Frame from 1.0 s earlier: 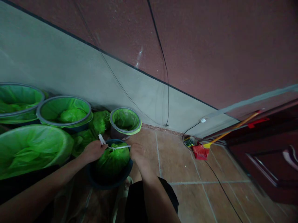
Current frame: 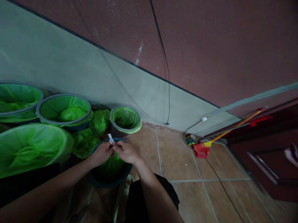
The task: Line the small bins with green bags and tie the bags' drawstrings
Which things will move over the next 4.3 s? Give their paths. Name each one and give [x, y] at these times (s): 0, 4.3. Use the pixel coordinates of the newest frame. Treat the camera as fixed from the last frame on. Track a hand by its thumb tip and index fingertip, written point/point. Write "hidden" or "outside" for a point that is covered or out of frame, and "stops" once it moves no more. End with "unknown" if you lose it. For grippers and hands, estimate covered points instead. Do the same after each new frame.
green bag with white drawstrings: [112, 165] [115, 155]
right hand: [113, 147]/[113, 147] [109, 166]/[111, 137]

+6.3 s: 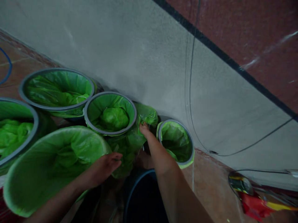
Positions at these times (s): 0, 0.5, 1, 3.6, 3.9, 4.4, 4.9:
green plastic bin bag: [125, 149] [128, 154] [133, 163] hidden hidden outside outside
left hand: [121, 160]/[123, 157] [121, 185]/[126, 174] [118, 187]/[123, 186] outside outside [185, 214]/[179, 204] [161, 190]/[161, 184]

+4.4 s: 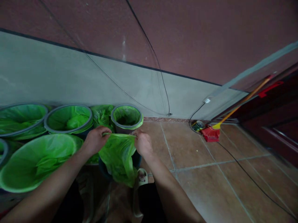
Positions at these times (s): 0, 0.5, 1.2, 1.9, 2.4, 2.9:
green plastic bin bag: [119, 156] [121, 155] [124, 152] [122, 155] [118, 155] [119, 158]
left hand: [111, 135]/[111, 135] [99, 134]/[101, 133] [117, 138]/[115, 137] [117, 138]/[120, 139] [108, 133]/[111, 134] [112, 135]/[116, 133]
right hand: [138, 138]/[133, 135] [147, 138]/[145, 138] [145, 136]/[142, 138] [138, 138]/[135, 141] [133, 143]/[131, 144] [125, 148]/[126, 133]

